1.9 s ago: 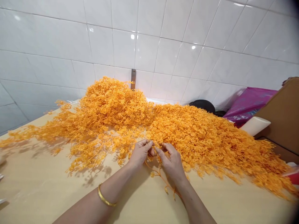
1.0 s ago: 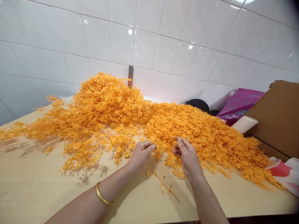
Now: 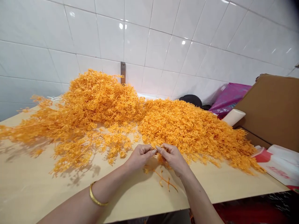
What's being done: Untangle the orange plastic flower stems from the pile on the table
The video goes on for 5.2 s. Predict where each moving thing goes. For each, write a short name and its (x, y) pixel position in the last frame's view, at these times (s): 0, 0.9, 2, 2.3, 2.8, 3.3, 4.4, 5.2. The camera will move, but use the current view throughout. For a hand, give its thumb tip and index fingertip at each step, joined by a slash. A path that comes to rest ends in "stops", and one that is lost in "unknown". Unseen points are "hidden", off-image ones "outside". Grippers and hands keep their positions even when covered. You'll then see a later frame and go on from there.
orange plastic flower stem: (155, 157) (157, 162) (157, 161) (156, 155) (156, 152) (146, 146) (138, 144) (141, 146)
left hand: (159, 151)/(151, 158) (162, 158)/(153, 166) (158, 151)/(151, 159) (154, 145)/(154, 151) (156, 145)/(150, 158) (145, 139)/(147, 138) (139, 134)/(139, 138) (143, 136)/(146, 141)
right hand: (158, 147)/(162, 155) (162, 141)/(161, 148) (187, 144)/(167, 144) (163, 149)/(161, 154) (178, 131)/(175, 137) (170, 156)/(166, 158) (158, 125)/(160, 122) (179, 160)/(177, 158)

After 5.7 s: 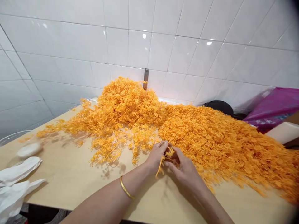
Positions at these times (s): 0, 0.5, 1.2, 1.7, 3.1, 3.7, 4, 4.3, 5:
orange plastic flower stem: (166, 153) (154, 139) (143, 134) (145, 139) (167, 152) (170, 157) (169, 155) (166, 153) (161, 155)
left hand: (170, 141)/(171, 146) (154, 135)/(156, 133) (145, 126)/(150, 123) (147, 123)/(153, 123) (174, 153)/(176, 160) (170, 142)/(173, 147) (170, 143)/(171, 152) (169, 142)/(170, 147) (168, 141)/(170, 145)
right hand: (169, 160)/(168, 148) (173, 157)/(170, 148) (175, 156)/(171, 148) (163, 168)/(156, 160) (166, 126)/(170, 129) (177, 129)/(176, 130) (167, 142)/(165, 141) (176, 137)/(175, 139) (220, 117)/(219, 121)

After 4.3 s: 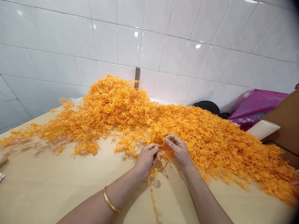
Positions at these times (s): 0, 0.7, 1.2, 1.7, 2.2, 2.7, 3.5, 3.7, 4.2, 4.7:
orange plastic flower stem: (156, 157) (152, 159) (150, 158) (151, 158) (145, 152) (141, 153) (152, 153) (148, 151) (150, 150) (152, 152)
left hand: (160, 144)/(161, 149) (158, 144)/(161, 147) (153, 143)/(154, 144) (151, 148)/(152, 141) (146, 136)/(149, 135) (149, 138)/(155, 136) (159, 144)/(159, 151) (156, 143)/(153, 143) (156, 142)/(153, 148) (157, 145)/(154, 148)
right hand: (167, 139)/(166, 141) (209, 118)/(208, 122) (179, 155)/(171, 150) (179, 144)/(173, 141) (188, 165)/(184, 163) (176, 163)/(170, 158) (169, 140)/(170, 142) (172, 135)/(172, 136) (169, 139)/(166, 139) (193, 133)/(187, 138)

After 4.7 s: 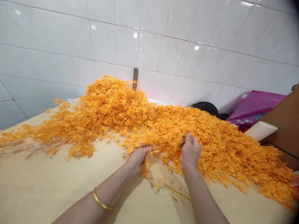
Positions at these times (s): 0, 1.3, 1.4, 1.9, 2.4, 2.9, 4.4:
orange plastic flower stem: (149, 154) (151, 160) (152, 160) (153, 161) (151, 160) (153, 162) (154, 163)
left hand: (154, 147)/(150, 150) (162, 152)/(162, 157) (163, 152)/(164, 157) (162, 152)/(162, 157) (157, 148)/(159, 157) (159, 154)/(165, 156) (162, 153)/(161, 151)
right hand: (190, 135)/(184, 140) (181, 139)/(181, 133) (186, 138)/(183, 133) (168, 144)/(166, 138) (195, 135)/(194, 137) (168, 143)/(161, 145) (176, 138)/(175, 145)

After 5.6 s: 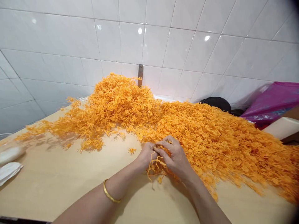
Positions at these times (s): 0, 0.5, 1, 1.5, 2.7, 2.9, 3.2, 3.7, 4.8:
orange plastic flower stem: (155, 159) (158, 160) (157, 158) (157, 158) (161, 155) (158, 152) (154, 148) (155, 147) (153, 150)
left hand: (166, 156)/(161, 156) (166, 157)/(159, 158) (166, 152)/(158, 157) (167, 152)/(162, 158) (166, 149)/(157, 155) (162, 142)/(155, 149) (159, 137)/(152, 144) (162, 142)/(157, 141) (154, 134)/(150, 136)
right hand: (158, 149)/(155, 148) (168, 142)/(167, 144) (208, 129)/(206, 129) (183, 133)/(181, 126) (227, 113)/(218, 122) (204, 116)/(202, 114) (177, 123)/(171, 126) (160, 140)/(158, 130) (156, 142)/(157, 148)

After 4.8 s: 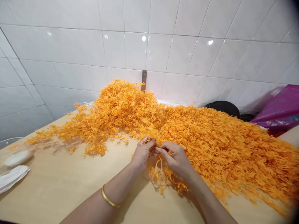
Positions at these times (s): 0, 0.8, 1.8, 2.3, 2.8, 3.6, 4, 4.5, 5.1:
orange plastic flower stem: (157, 157) (160, 157) (162, 156) (163, 157) (159, 162) (163, 166) (158, 165) (159, 164) (160, 168)
left hand: (158, 140)/(154, 142) (161, 146)/(156, 144) (162, 144)/(157, 146) (163, 145)/(158, 146) (166, 150)/(164, 151) (169, 152)/(163, 154) (166, 145)/(161, 152) (169, 147)/(162, 154) (170, 151)/(164, 159)
right hand: (160, 149)/(161, 155) (161, 146)/(162, 151) (163, 144)/(164, 148) (168, 139)/(169, 144) (185, 137)/(183, 131) (173, 138)/(175, 146) (188, 134)/(186, 134) (172, 138)/(175, 147) (186, 132)/(184, 136)

